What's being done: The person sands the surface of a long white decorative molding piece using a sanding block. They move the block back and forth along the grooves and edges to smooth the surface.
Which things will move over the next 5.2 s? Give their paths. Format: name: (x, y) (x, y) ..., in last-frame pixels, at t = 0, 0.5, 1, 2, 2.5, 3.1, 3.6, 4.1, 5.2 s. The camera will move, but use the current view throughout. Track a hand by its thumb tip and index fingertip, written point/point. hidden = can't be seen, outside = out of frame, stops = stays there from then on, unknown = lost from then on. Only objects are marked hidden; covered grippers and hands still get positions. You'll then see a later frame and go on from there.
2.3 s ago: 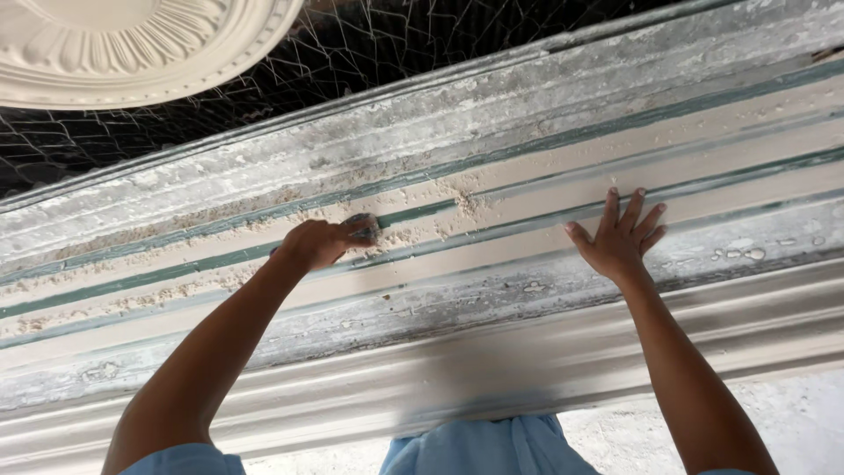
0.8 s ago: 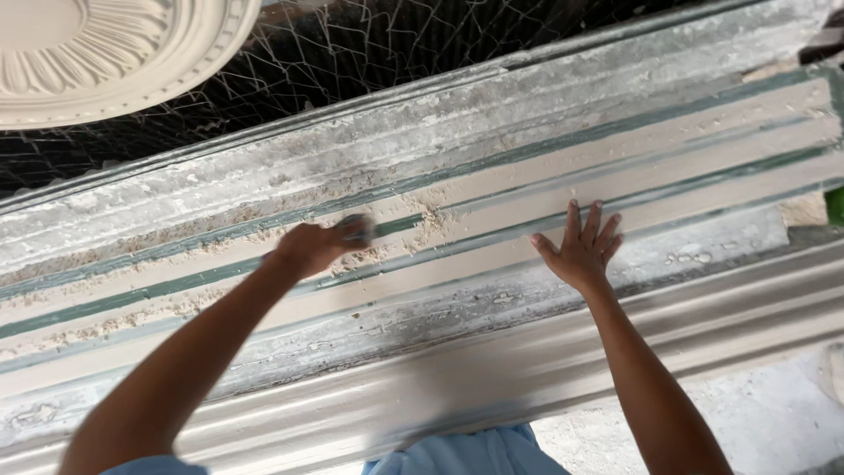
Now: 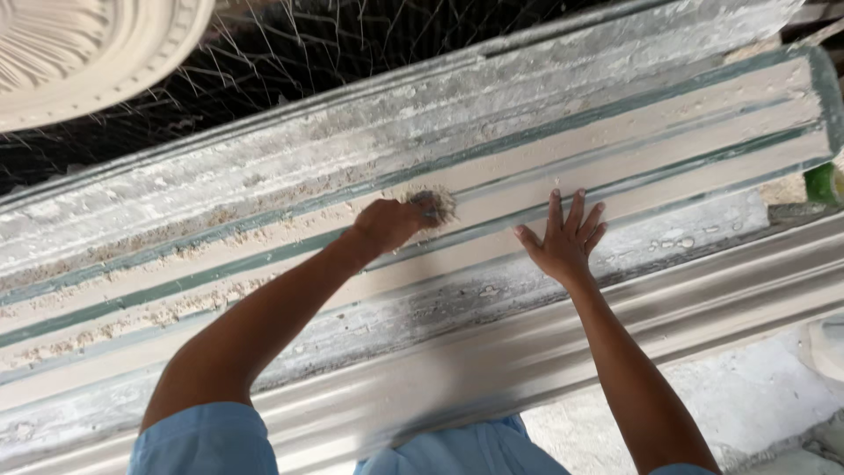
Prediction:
small metal scraper with purple handle: (422, 210) (427, 213) (437, 209) (372, 233) (428, 222) (415, 237) (451, 232) (453, 232) (465, 227)
left hand: (400, 227)/(434, 226) (402, 230)/(439, 230) (426, 225)/(452, 224) (358, 256)/(390, 247) (420, 240)/(444, 225) (409, 253)/(441, 245) (443, 246)/(476, 241) (443, 251)/(472, 247) (454, 240)/(490, 234)
right hand: (517, 233)/(554, 196) (513, 238)/(551, 199) (512, 236)/(550, 199) (524, 232)/(559, 194) (534, 233)/(570, 194) (626, 222)/(655, 179) (662, 205)/(709, 162) stops

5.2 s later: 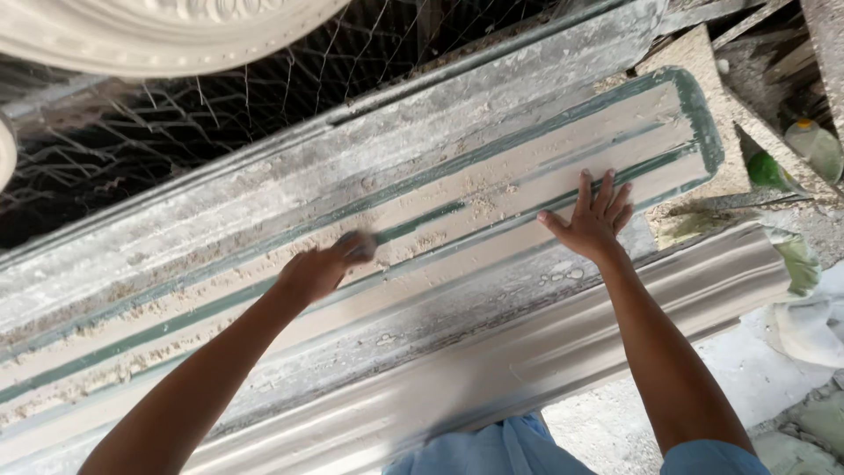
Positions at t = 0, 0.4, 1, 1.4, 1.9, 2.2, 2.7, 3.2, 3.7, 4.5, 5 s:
small metal scraper with purple handle: (352, 248) (338, 253) (356, 244) (370, 239) (402, 222) (473, 180) (350, 245) (368, 244) (373, 239) (478, 190) (437, 205)
left hand: (343, 262)/(379, 253) (327, 273)/(360, 259) (353, 259)/(386, 250) (361, 254)/(395, 242) (392, 241)/(420, 238) (465, 197)/(490, 198) (342, 258)/(373, 254) (349, 266)/(386, 252) (354, 261)/(394, 249) (461, 215)/(487, 209) (430, 221)/(457, 217)
right hand: (542, 218)/(586, 173) (537, 217)/(580, 173) (536, 219)/(580, 175) (533, 221)/(579, 174) (532, 222)/(577, 175) (532, 219)/(578, 174) (526, 221)/(573, 177) (522, 224)/(567, 178) stops

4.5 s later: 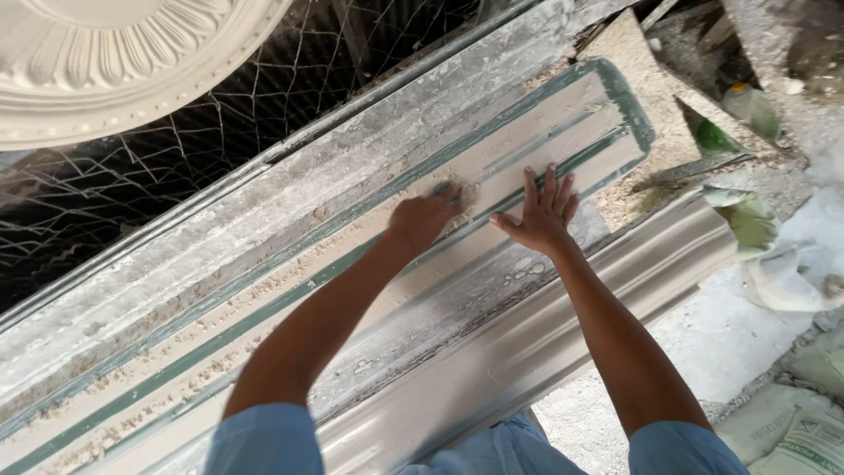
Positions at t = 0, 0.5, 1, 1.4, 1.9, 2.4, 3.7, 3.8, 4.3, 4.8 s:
small metal scraper with purple handle: (444, 197) (408, 217) (391, 233) (452, 199) (463, 196) (447, 206) (468, 192) (532, 147) (489, 176) (450, 215)
left hand: (432, 223)/(457, 213) (404, 233)/(429, 226) (395, 253)/(422, 235) (443, 220)/(468, 212) (458, 208)/(483, 198) (433, 222)/(461, 206) (473, 210)/(499, 196) (522, 172)/(546, 166) (489, 196)/(507, 189) (446, 230)/(476, 217)
right hand: (491, 224)/(527, 172) (487, 219)/(525, 172) (484, 221)/(516, 176) (524, 227)/(527, 185) (602, 158)/(626, 109) (602, 156)/(629, 111) (595, 160)/(630, 116) stops

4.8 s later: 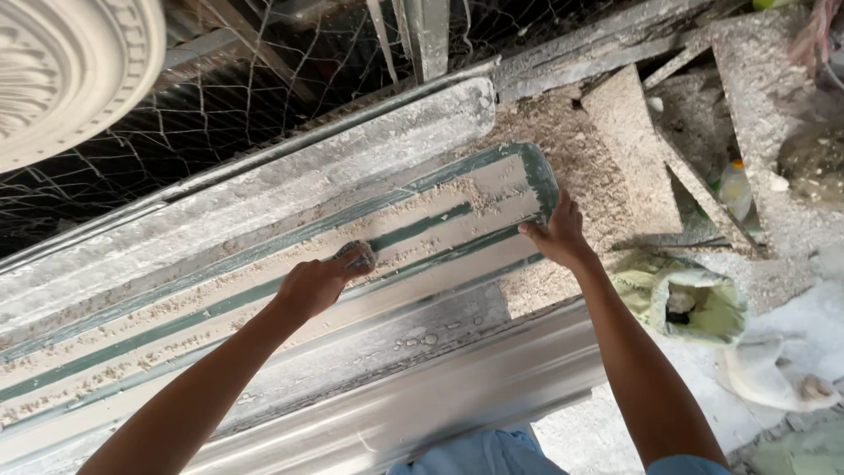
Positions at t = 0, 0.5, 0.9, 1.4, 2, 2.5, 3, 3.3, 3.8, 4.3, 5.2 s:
small metal scraper with purple handle: (352, 259) (346, 255) (445, 216) (486, 202) (475, 202) (449, 205) (422, 216) (402, 229) (426, 211) (479, 192) (475, 189)
left hand: (345, 273)/(379, 264) (336, 276)/(369, 269) (438, 234)/(460, 231) (475, 220)/(496, 218) (466, 215)/(493, 213) (436, 227)/(463, 221) (412, 229)/(445, 228) (396, 245)/(428, 240) (417, 226)/(447, 223) (464, 209)/(491, 206) (462, 208)/(483, 209)

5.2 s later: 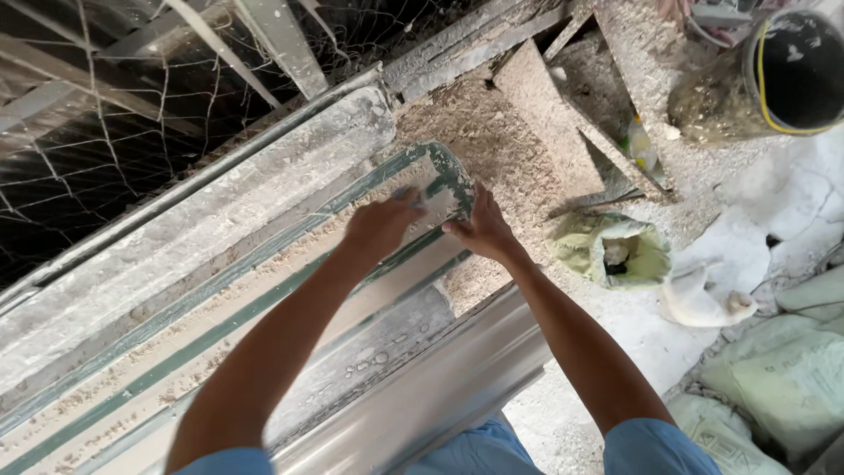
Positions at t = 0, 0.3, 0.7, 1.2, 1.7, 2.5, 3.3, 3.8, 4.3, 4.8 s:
small metal scraper with purple handle: (406, 202) (383, 225) (391, 222) (405, 204) (471, 173) (406, 216) (474, 235) (479, 243) (472, 237) (480, 201)
left hand: (398, 224)/(419, 220) (374, 239)/(411, 232) (379, 234)/(409, 232) (399, 221)/(421, 215) (466, 179)/(474, 173) (413, 225)/(410, 199) (489, 260)/(483, 228) (501, 255)/(475, 232) (500, 250)/(478, 234) (482, 202)/(476, 214)
right hand: (443, 229)/(481, 184) (445, 231)/(483, 187) (443, 232)/(480, 185) (438, 233)/(475, 185) (442, 234)/(474, 190) (522, 208)/(529, 201) (503, 233)/(501, 225) (490, 253)/(486, 250) (491, 252)/(486, 253) (522, 237)/(514, 237)

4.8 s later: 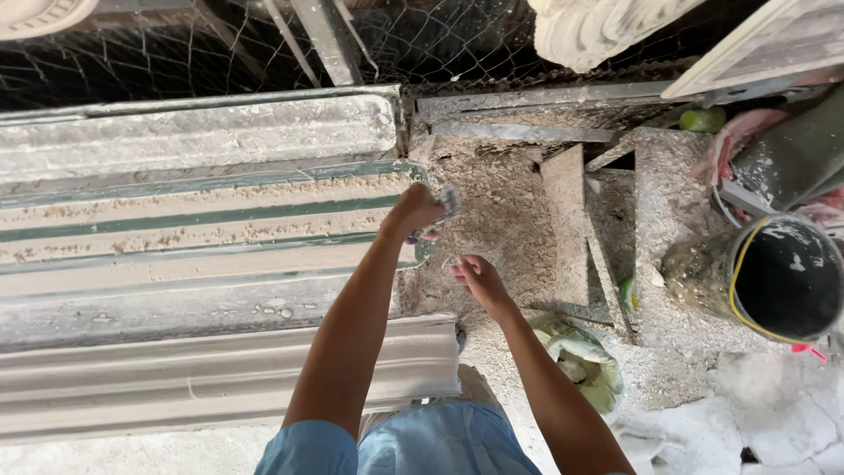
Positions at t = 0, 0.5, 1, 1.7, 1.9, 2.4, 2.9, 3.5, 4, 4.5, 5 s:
small metal scraper with purple handle: (440, 207) (372, 211) (381, 205) (350, 293) (340, 322) (312, 402) outside outside outside outside outside
left hand: (441, 209)/(432, 217) (361, 220)/(355, 219) (363, 232)/(383, 216) (416, 208)/(418, 209) (412, 206)/(412, 205) (317, 429)/(306, 409) outside outside outside outside outside
right hand: (461, 260)/(460, 259) (575, 330)/(570, 326) (525, 294)/(519, 288) (536, 308)/(531, 304) (542, 314)/(539, 309) (461, 298)/(455, 288) (273, 447)/(271, 408) outside outside outside outside

